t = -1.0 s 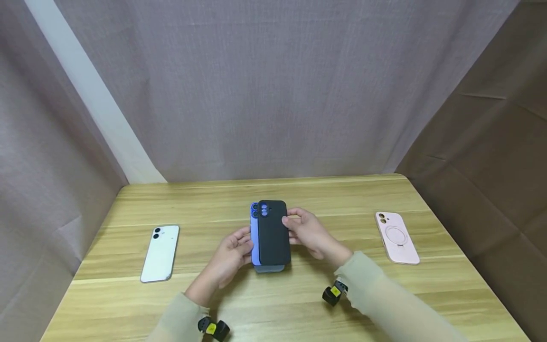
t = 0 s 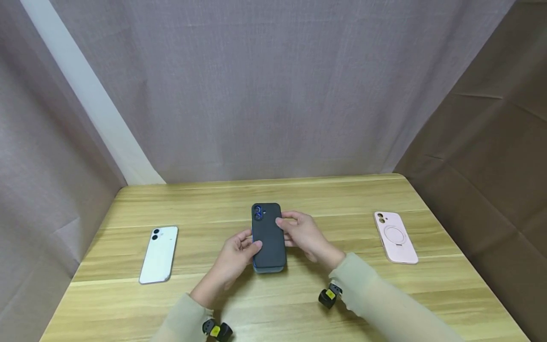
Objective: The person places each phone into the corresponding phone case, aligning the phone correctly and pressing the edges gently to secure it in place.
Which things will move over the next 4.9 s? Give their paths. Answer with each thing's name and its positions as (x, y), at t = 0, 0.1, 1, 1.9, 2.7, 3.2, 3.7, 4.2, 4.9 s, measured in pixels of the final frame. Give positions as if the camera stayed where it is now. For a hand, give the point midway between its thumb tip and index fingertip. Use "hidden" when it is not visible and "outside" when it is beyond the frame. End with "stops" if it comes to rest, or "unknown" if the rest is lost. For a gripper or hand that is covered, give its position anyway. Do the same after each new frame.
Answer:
dark blue phone: (268, 236) (268, 236) (269, 243) (266, 250) (269, 253) (268, 244) (265, 241) (269, 232) (271, 228)
black phone case: (268, 235) (269, 236) (269, 243) (266, 250) (269, 253) (268, 244) (265, 241) (269, 232) (271, 228)
left hand: (269, 235) (269, 236) (267, 229) (261, 226) (264, 225) (270, 233) (267, 232) (274, 239) (275, 242)

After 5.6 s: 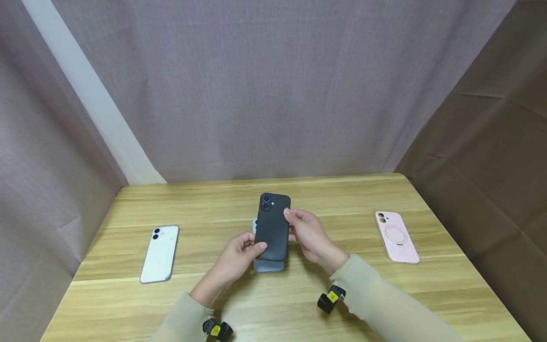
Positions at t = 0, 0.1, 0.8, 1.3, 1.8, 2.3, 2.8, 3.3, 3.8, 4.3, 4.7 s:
dark blue phone: (273, 227) (272, 227) (273, 227) (268, 232) (263, 226) (262, 224) (257, 221) (258, 223) (266, 231) (269, 232) (277, 235)
black phone case: (273, 227) (272, 227) (273, 227) (268, 232) (263, 226) (262, 224) (257, 221) (258, 223) (266, 231) (269, 232) (277, 235)
left hand: (275, 245) (275, 245) (274, 251) (270, 237) (265, 232) (264, 231) (260, 228) (262, 230) (269, 237) (271, 236) (274, 230)
right hand: (291, 212) (291, 212) (291, 212) (284, 215) (280, 232) (280, 238) (278, 243) (279, 234) (285, 225) (288, 226) (293, 223)

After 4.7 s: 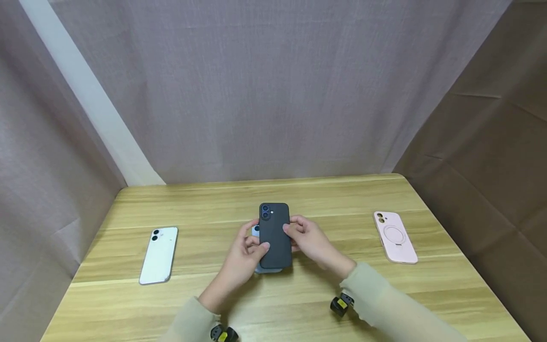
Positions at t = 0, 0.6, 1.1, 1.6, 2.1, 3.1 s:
dark blue phone: (275, 236) (296, 235) (305, 240) (305, 244) stops
black phone case: (275, 236) (296, 235) (305, 240) (305, 244) stops
left hand: (273, 231) (300, 244) (309, 249) (311, 254) (312, 256) (293, 236)
right hand: (292, 224) (312, 224) (320, 232) (317, 239) (318, 240) (329, 230)

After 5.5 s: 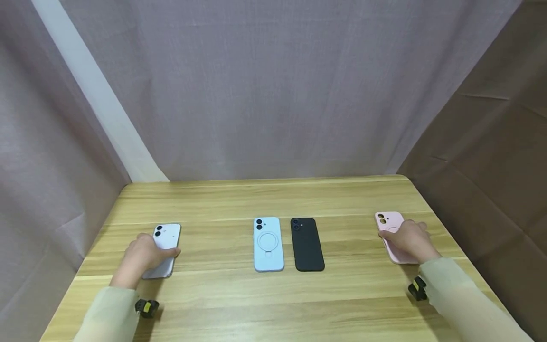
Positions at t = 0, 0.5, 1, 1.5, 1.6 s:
white phone: (162, 251) (163, 250) (163, 249) (174, 243) hidden
pink phone case with ring: (397, 237) (397, 236) (396, 234) (382, 228) hidden
right hand: (401, 233) (403, 228) (410, 223) (395, 214) unknown

